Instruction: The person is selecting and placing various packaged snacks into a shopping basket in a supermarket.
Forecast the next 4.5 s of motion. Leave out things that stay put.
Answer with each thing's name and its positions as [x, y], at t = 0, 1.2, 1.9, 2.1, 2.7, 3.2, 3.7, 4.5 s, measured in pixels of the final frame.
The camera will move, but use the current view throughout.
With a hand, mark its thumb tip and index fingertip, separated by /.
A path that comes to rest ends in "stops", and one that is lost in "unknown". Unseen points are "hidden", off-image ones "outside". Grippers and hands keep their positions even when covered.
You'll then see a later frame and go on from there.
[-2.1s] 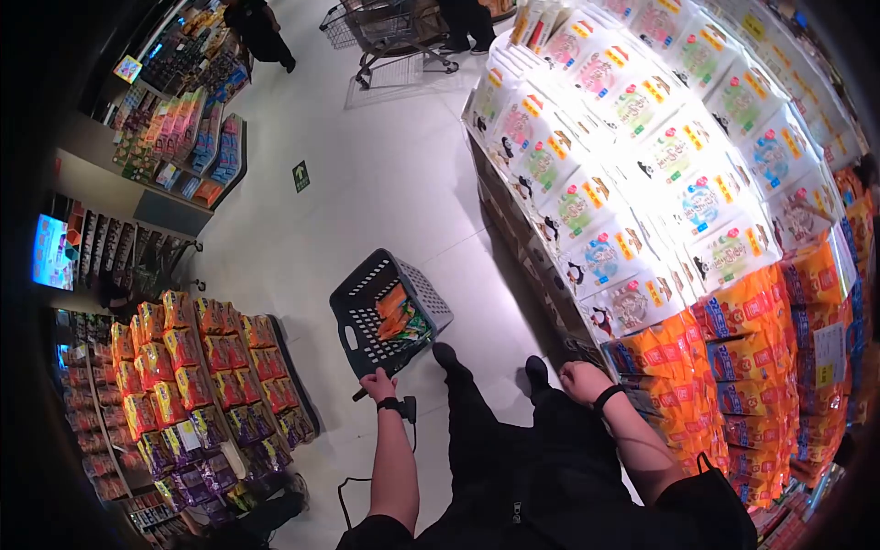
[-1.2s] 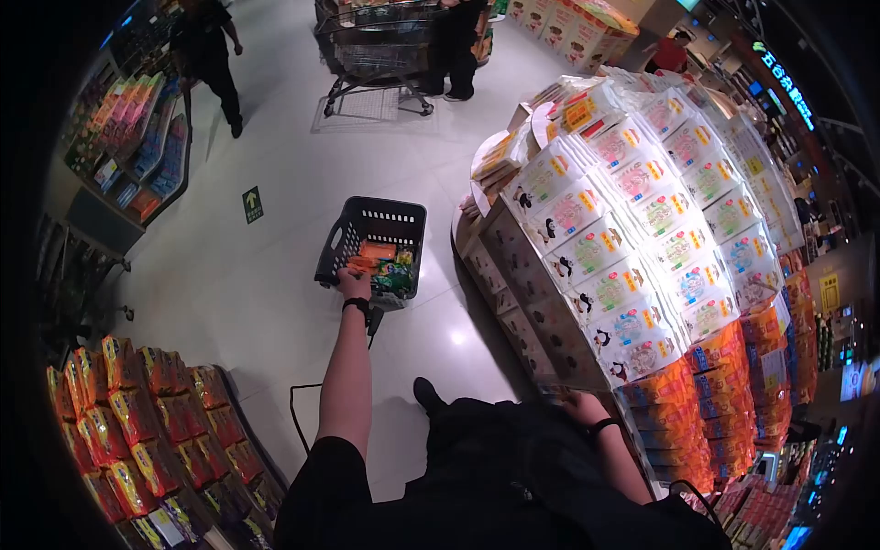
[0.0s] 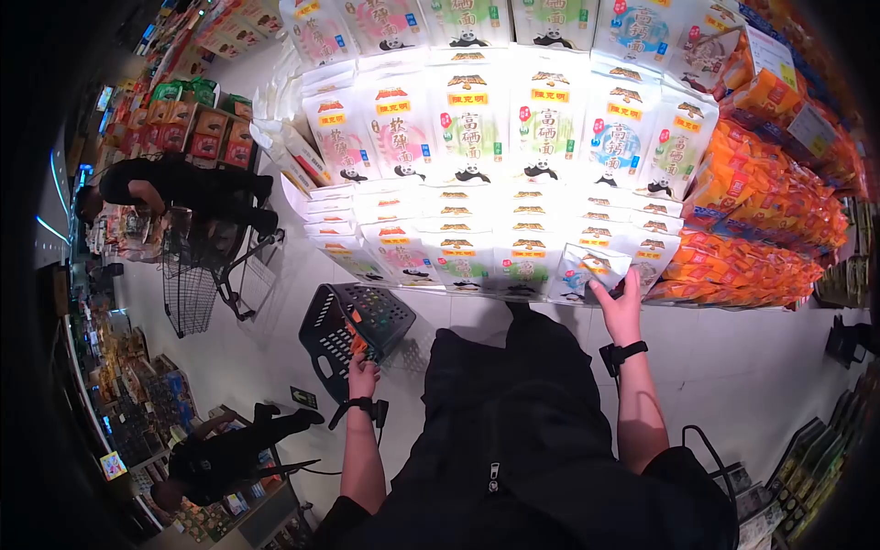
white and blue panda noodle pack: [588, 274] [503, 345] [579, 331] [598, 317] [583, 276] [588, 270] stops
white and green panda noodle pack: [524, 265] [524, 265] [524, 265] [524, 265] [524, 265] [471, 283] [345, 266] [322, 297]
left hand: [370, 364]/[364, 353] [485, 288]/[509, 278] [581, 324]/[582, 322] [584, 313]/[595, 300] [421, 335]/[437, 331] [383, 357]/[394, 350] [297, 356]/[302, 348] [279, 300]/[283, 291]
right hand: [598, 281]/[613, 267] [545, 344]/[533, 320] [612, 345]/[616, 320] [620, 322]/[628, 300] [614, 260]/[621, 247] [459, 265]/[460, 252] [341, 259]/[352, 246] [317, 297]/[319, 293]

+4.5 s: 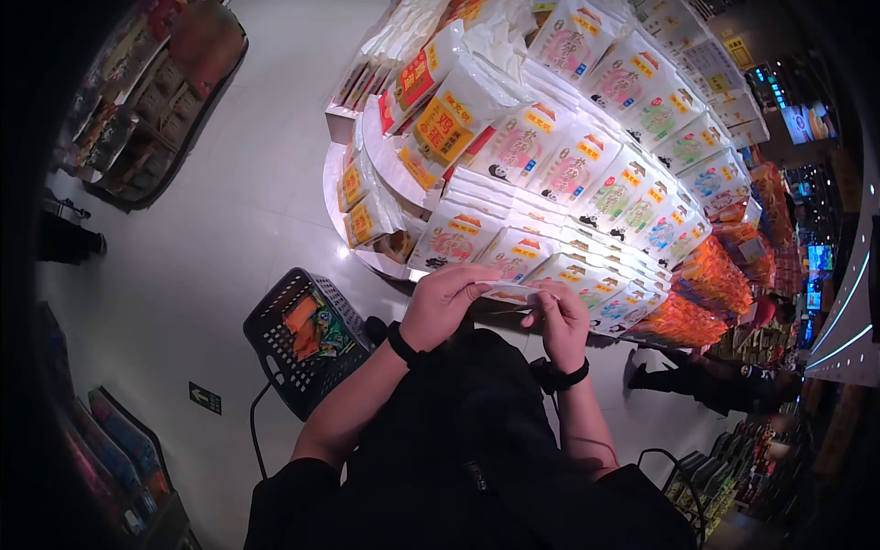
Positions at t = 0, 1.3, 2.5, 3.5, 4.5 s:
white and green panda noodle pack: [509, 293] [538, 279] [531, 324] [500, 271] [518, 287]
left hand: [486, 286]/[495, 276] [572, 285]/[574, 271] [594, 328]/[598, 320] [513, 257]/[514, 250] [525, 252]/[517, 248]
right hand: [544, 293]/[534, 288] [594, 282]/[595, 284] [621, 323]/[618, 323] [535, 239]/[536, 228] [560, 274]/[562, 269]

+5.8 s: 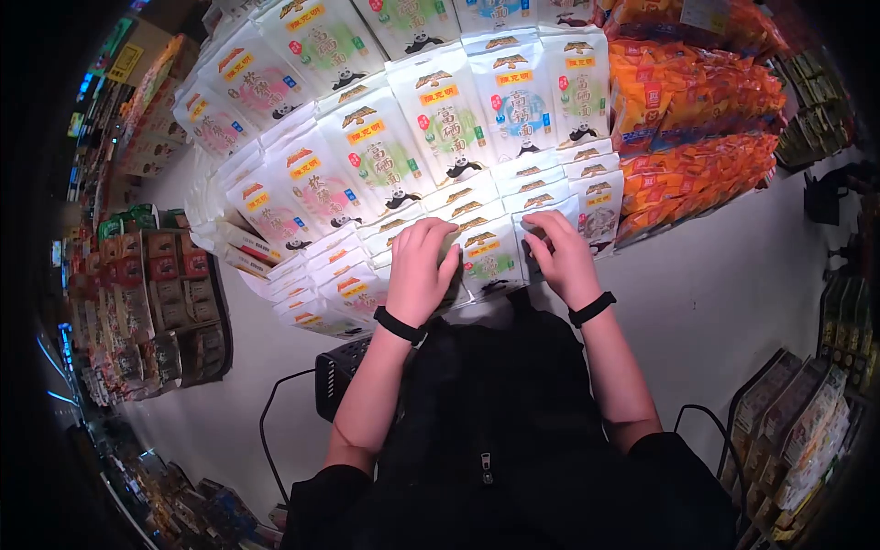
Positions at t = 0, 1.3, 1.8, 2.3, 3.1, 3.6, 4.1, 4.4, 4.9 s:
dark plastic shopping basket: [340, 377] [360, 394] [367, 393] [345, 393] [314, 390] [297, 392] [271, 370] [260, 346] [239, 308]
yellow-label egg noodle pack: [244, 250] [244, 250] [244, 250] [244, 250] [244, 248] [238, 262] [194, 311] [178, 331] [178, 368]
left hand: [455, 248]/[453, 230] [389, 427]/[386, 426] [374, 455]/[379, 448] [349, 448]/[358, 452] [314, 445]/[320, 445] [289, 452]/[293, 454] [249, 429]/[249, 434] [231, 405]/[230, 408] [147, 369]/[150, 350]
right hand: [532, 238]/[530, 221] [512, 231]/[496, 226] [346, 406]/[335, 409] [321, 412]/[315, 411] [227, 272]/[241, 253] [226, 281]/[232, 269] [183, 327]/[183, 313] [171, 351]/[172, 337] [181, 377]/[182, 361]

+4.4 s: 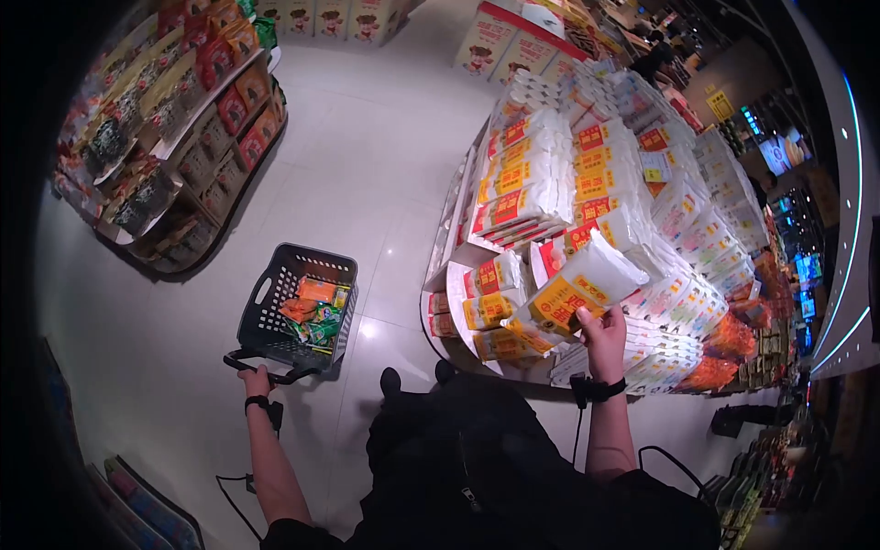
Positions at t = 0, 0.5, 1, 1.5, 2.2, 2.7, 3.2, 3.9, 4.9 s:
dark plastic shopping basket: [298, 311] [316, 256] stops
yellow-label egg noodle pack: [577, 291] [554, 328] [599, 318] [629, 318] [618, 284] stops
yellow-label egg noodle pack: [506, 344] [506, 344] [506, 344] [506, 344] [506, 344] [506, 344] [506, 344] [521, 349] [579, 384]
left hand: [262, 367]/[247, 367] [561, 295]/[560, 274] [614, 291]/[608, 279] [655, 308]/[659, 302] [492, 290]/[491, 292] [326, 271]/[328, 268] [347, 243]/[352, 246] [491, 294]/[489, 289] [580, 383]/[580, 379]
right hand: [583, 309]/[591, 295] [559, 345]/[562, 325] [613, 346]/[623, 333] [636, 331]/[639, 321] [629, 296]/[628, 292] [586, 300]/[589, 299] [520, 358]/[533, 364] [521, 356]/[528, 355] [569, 390]/[572, 386]

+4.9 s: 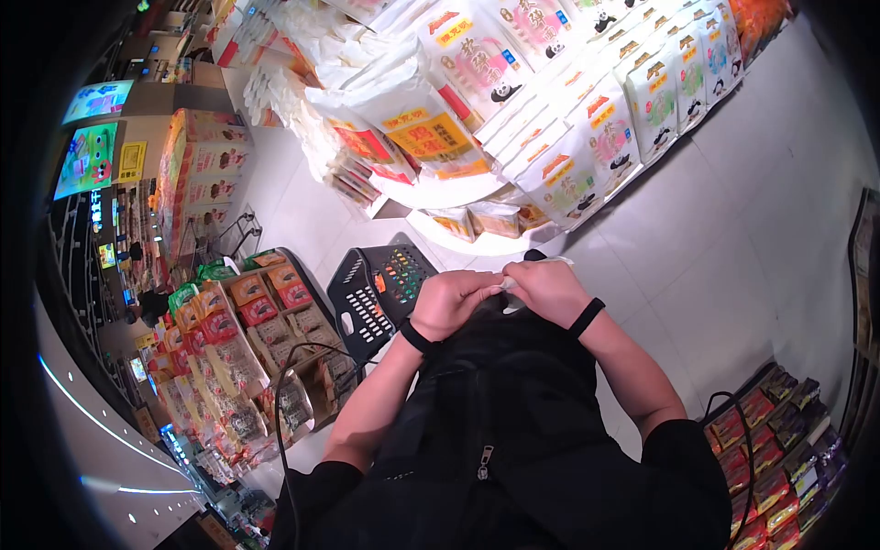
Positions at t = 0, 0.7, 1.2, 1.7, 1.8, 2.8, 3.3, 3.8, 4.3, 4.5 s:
yellow-label egg noodle pack: [503, 287] [492, 226] [488, 229] [481, 230] stops
red-label egg noodle pack: [339, 182] [339, 182] [339, 182] [339, 182] [339, 182] [332, 178] [278, 235] [278, 254] [267, 258] [317, 221]
left hand: [495, 292]/[499, 280] [402, 356]/[403, 354] [422, 393]/[425, 389] [407, 372]/[409, 367] [400, 356]/[403, 352] [290, 251]/[295, 243] [246, 242]/[249, 232] [255, 267]/[256, 255] [248, 261]/[246, 258] [234, 245]/[236, 239]
right hand: [515, 289]/[517, 279] [504, 237]/[502, 225] [508, 246]/[516, 234] [516, 258]/[523, 246] [512, 261]/[520, 257] [322, 193]/[331, 187] [294, 247]/[298, 238] [295, 258]/[297, 250] [286, 260]/[289, 248] [315, 233]/[330, 238]

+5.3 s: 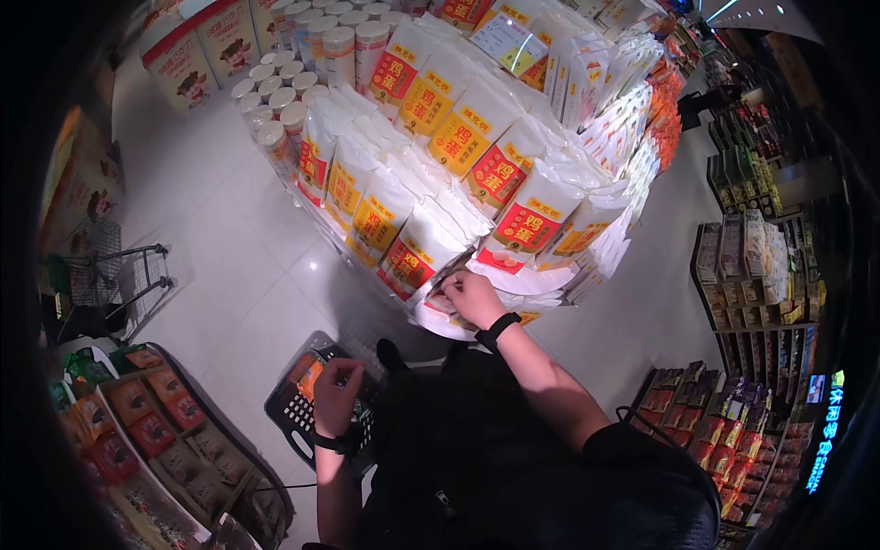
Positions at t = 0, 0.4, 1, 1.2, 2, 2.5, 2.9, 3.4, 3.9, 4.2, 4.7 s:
red-label egg noodle pack: [528, 224] [530, 221] [531, 222] [534, 229] [564, 347] [534, 364] [527, 380] [580, 356] [610, 360] [610, 350] [587, 346]
left hand: [360, 371]/[358, 367] [426, 342]/[425, 338] [528, 384]/[526, 377] [532, 399]/[528, 391] [519, 326]/[522, 306] [506, 344]/[496, 329] [525, 386]/[520, 362] [567, 370]/[577, 359] [566, 372]/[580, 357] [588, 363]/[589, 353] [615, 359]/[617, 346]
right hand: [447, 286]/[452, 286] [530, 261]/[545, 246] [533, 254]/[538, 247] [541, 264]/[544, 258] [582, 356]/[578, 340] [560, 363]/[550, 344] [552, 369]/[541, 356] [586, 332]/[595, 323] [626, 341]/[636, 328] [616, 349]/[615, 330] [567, 355]/[565, 334]

